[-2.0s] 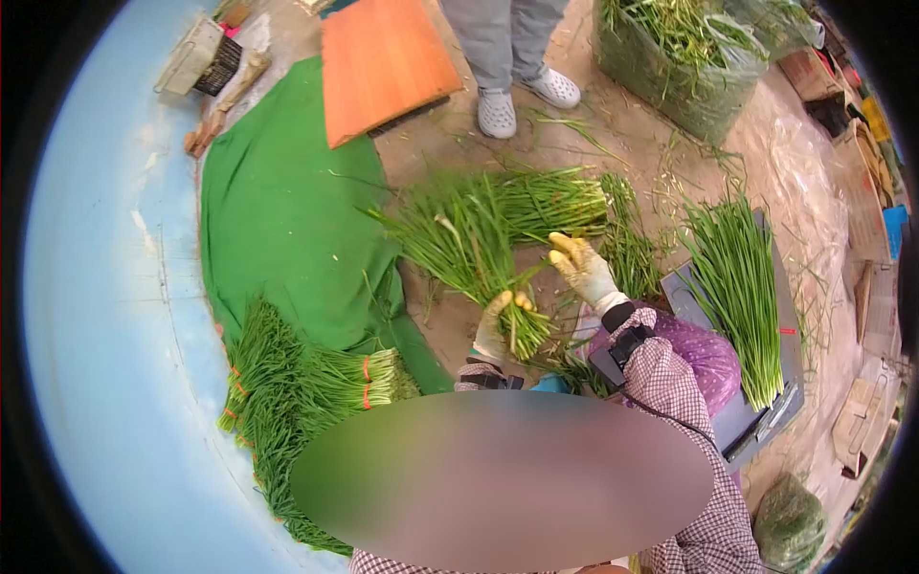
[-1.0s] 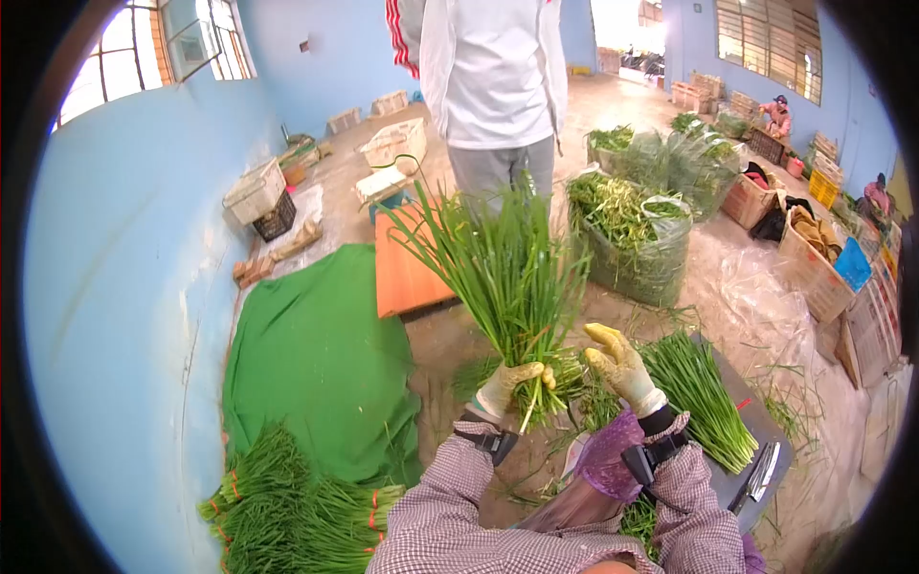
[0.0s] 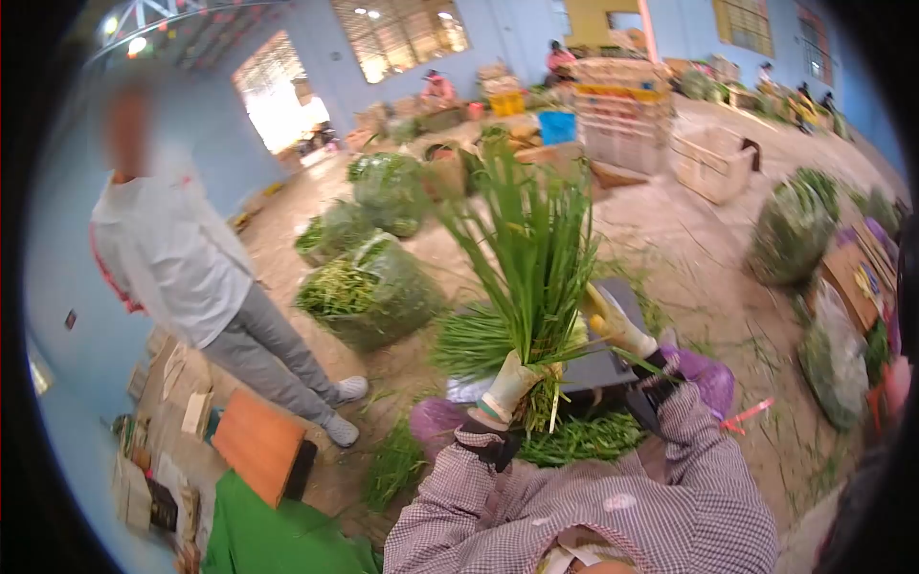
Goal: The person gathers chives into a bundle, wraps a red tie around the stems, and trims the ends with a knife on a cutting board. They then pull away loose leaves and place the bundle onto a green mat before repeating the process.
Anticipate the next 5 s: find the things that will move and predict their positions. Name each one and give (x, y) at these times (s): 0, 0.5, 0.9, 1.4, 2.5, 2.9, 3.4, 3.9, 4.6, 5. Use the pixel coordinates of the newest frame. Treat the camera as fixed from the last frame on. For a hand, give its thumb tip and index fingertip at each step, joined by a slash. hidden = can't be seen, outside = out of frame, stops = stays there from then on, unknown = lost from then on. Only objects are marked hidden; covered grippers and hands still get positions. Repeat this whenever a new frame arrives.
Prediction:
bunch of green chives: (537, 280) (611, 296) (611, 258) (613, 279) (520, 347) (487, 391) (460, 406) (447, 428) stops
left hand: (559, 366)/(560, 359) (589, 391)/(576, 356) (607, 332)/(584, 272) (622, 333)/(610, 295) (546, 354)/(546, 344) (443, 364)/(450, 368) (386, 386)/(397, 392) (360, 414)/(368, 426) stops
right hand: (586, 319)/(578, 283) (607, 285)/(600, 282) (591, 270)/(588, 256) (599, 277)/(595, 269) (570, 337)/(563, 301) (575, 425)/(572, 413) (513, 403)/(515, 401) (563, 421)/(574, 408) (521, 404)/(517, 401) (547, 396)/(544, 402)

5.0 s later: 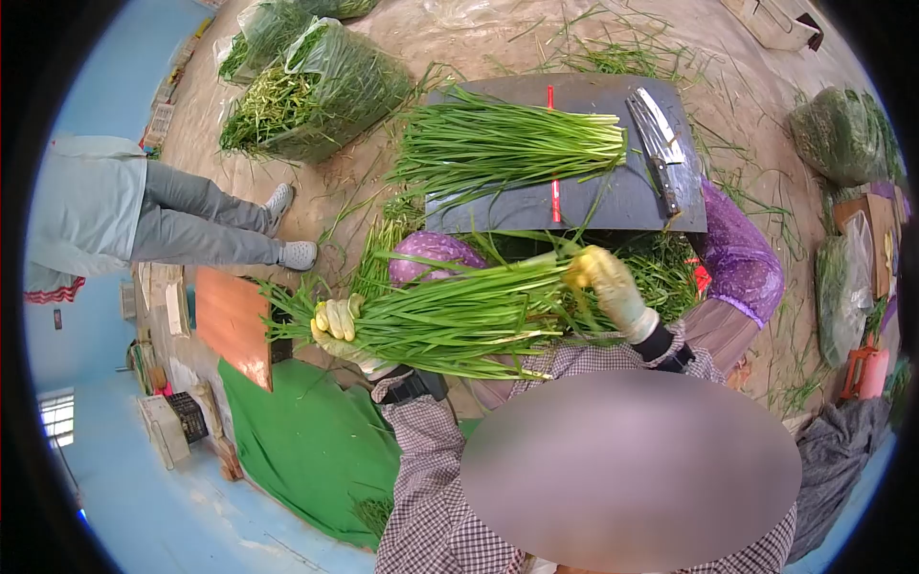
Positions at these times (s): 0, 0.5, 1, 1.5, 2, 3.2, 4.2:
right hand: (582, 262)/(575, 267) (512, 266)/(504, 244) (590, 279)/(593, 273) (599, 294)/(610, 291) (606, 175)/(614, 174) (507, 240)/(508, 241) (550, 222)/(535, 238)

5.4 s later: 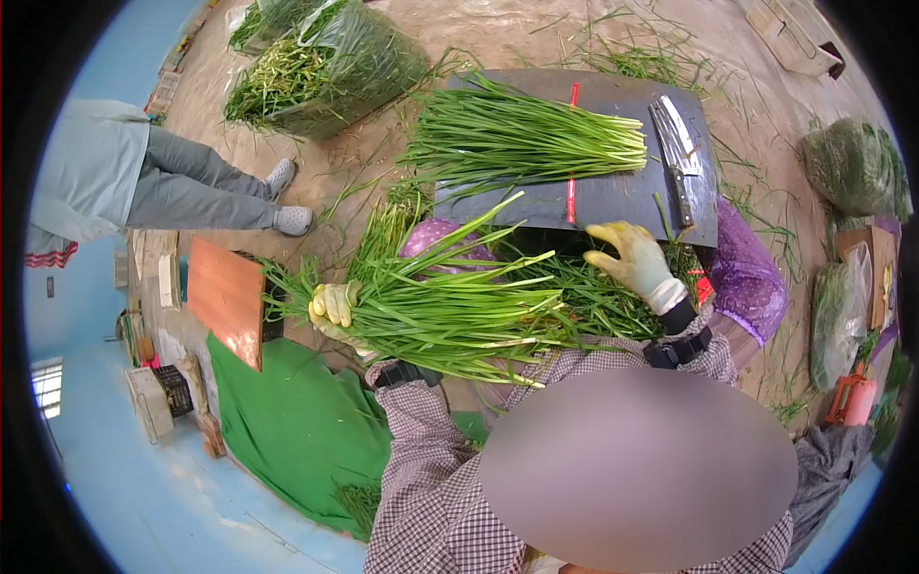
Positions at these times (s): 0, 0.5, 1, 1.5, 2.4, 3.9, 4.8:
bunch of green chives: (431, 310) (430, 309) (428, 309) (424, 308) (427, 314) (412, 295) (422, 295)
left hand: (311, 305)/(322, 313) (311, 307)/(321, 318) (316, 309)/(322, 314) (310, 298)/(320, 307) (319, 309)/(325, 318) (297, 310)/(303, 313) (302, 305)/(309, 310)
right hand: (587, 257)/(594, 230) (583, 248)/(583, 249) (518, 251)/(512, 252) (529, 160)/(527, 155) (533, 321)/(508, 290) (558, 258)/(559, 250) (558, 237)/(543, 225)

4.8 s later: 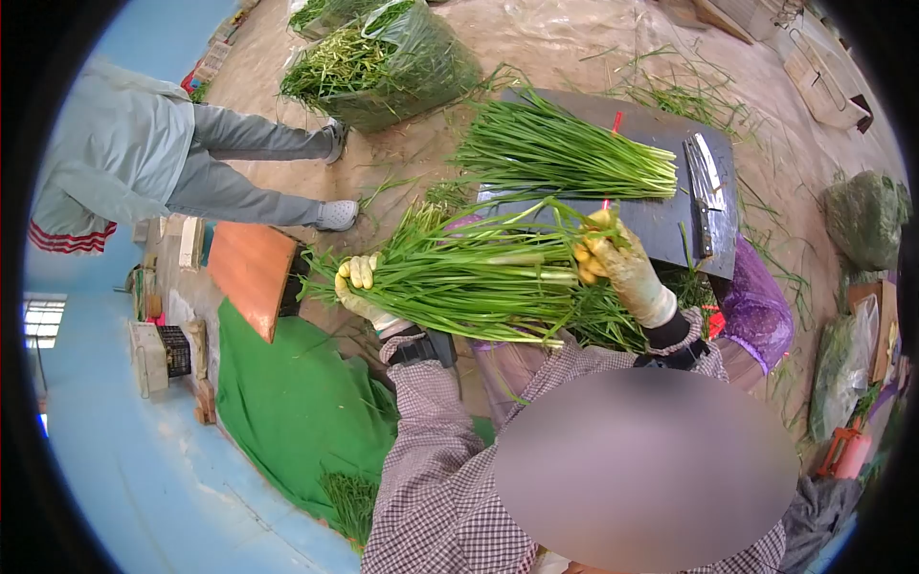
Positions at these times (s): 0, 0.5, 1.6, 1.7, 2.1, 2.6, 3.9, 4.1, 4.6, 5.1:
right hand: (595, 239)/(582, 227) (522, 270)/(511, 247) (591, 312)/(600, 296) (559, 295)/(574, 291) (608, 278)/(615, 280) (610, 285)/(610, 280) (537, 288)/(527, 272) (560, 261)/(541, 263) (601, 312)/(597, 291) (621, 278)/(614, 278)

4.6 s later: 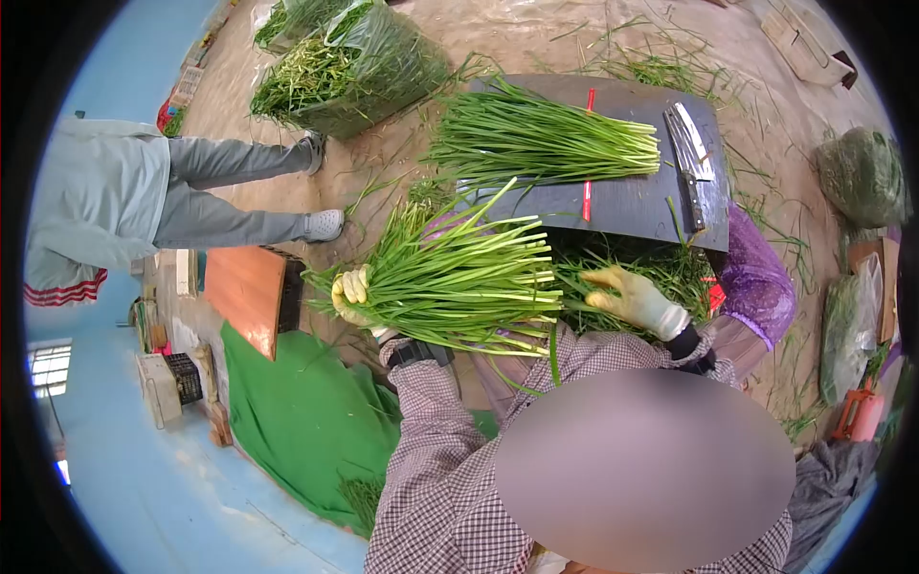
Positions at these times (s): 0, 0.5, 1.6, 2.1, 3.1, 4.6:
right hand: (591, 300)/(585, 279) (608, 264)/(601, 264) (596, 308)/(591, 279) (536, 281)/(522, 275) (609, 297)/(606, 273) (543, 279)/(535, 263)

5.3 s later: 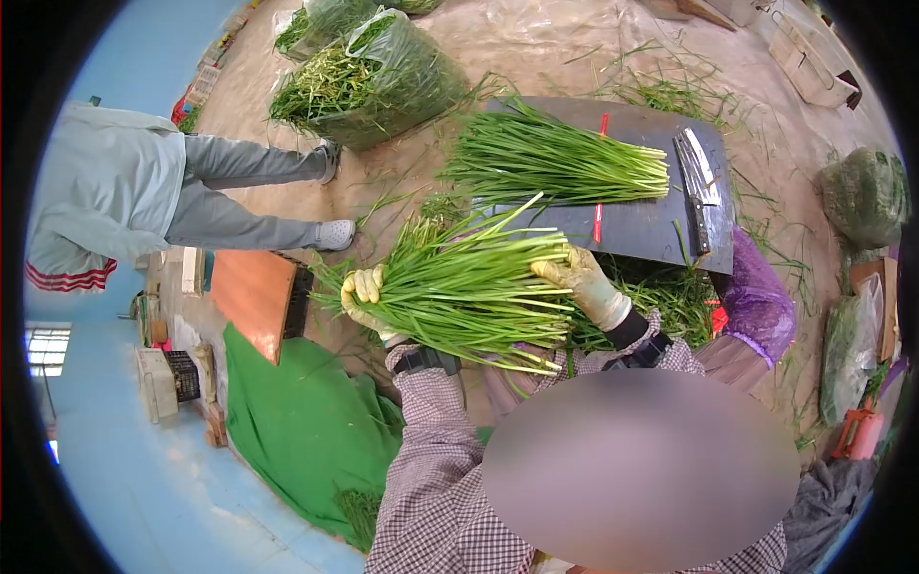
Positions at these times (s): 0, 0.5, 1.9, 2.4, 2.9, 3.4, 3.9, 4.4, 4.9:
bunch of green chives: (452, 290) (455, 293) (450, 295) (454, 296) (449, 296) (448, 291) (432, 291) (429, 296) (448, 290)
right hand: (539, 265)/(530, 254) (629, 312)/(637, 300) (518, 293)/(535, 284) (636, 320)/(643, 314) (688, 277)/(680, 288) (770, 201)/(770, 180) (666, 167)/(661, 126) (545, 264)/(538, 238) (650, 298)/(648, 279)

